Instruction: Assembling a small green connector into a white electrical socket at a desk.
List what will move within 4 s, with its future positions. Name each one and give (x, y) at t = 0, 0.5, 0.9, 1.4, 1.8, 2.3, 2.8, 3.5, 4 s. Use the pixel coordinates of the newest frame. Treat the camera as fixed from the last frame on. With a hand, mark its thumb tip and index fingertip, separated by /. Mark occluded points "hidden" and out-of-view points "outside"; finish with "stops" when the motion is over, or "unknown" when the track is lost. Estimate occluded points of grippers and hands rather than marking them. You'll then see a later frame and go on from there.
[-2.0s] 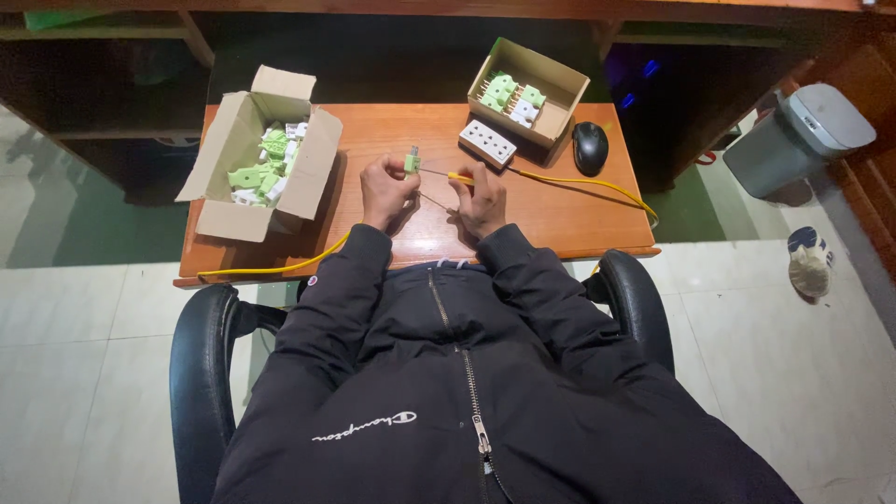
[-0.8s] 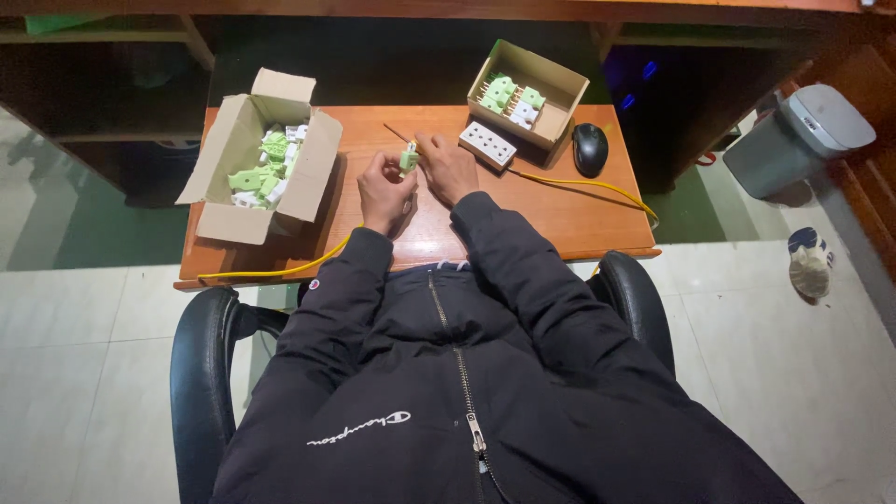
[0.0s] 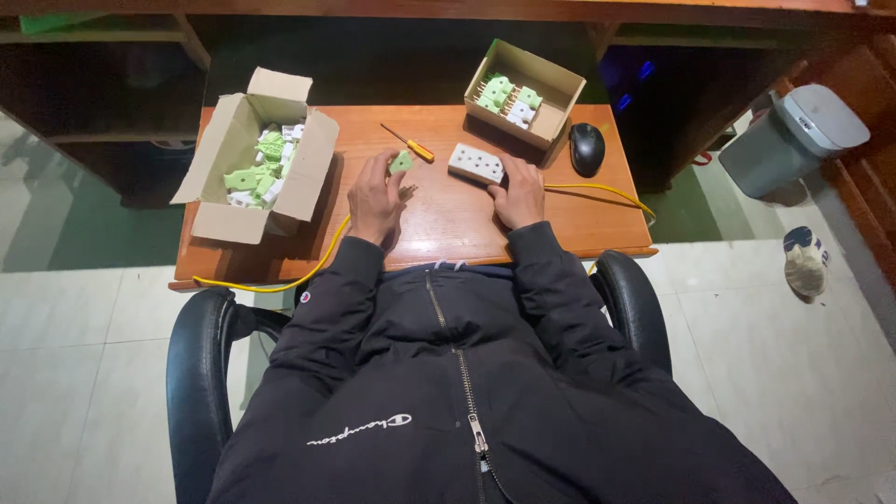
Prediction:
green plug with yellow cord: (400, 162) (409, 187) (411, 187) stops
white socket block with yellow cord: (476, 164) (433, 192) (434, 192) (443, 193) stops
left hand: (405, 169)/(397, 152) (412, 208)/(405, 179) (414, 184)/(411, 181) (448, 172)/(445, 139) (451, 294)/(459, 259) (463, 350)/(490, 323) (461, 354)/(487, 326) stops
right hand: (489, 188)/(498, 154) (452, 211)/(446, 174) (450, 211)/(446, 173) (430, 200)/(437, 178) (428, 329)/(396, 265) (435, 365)/(405, 333) (436, 366)/(406, 335) stops

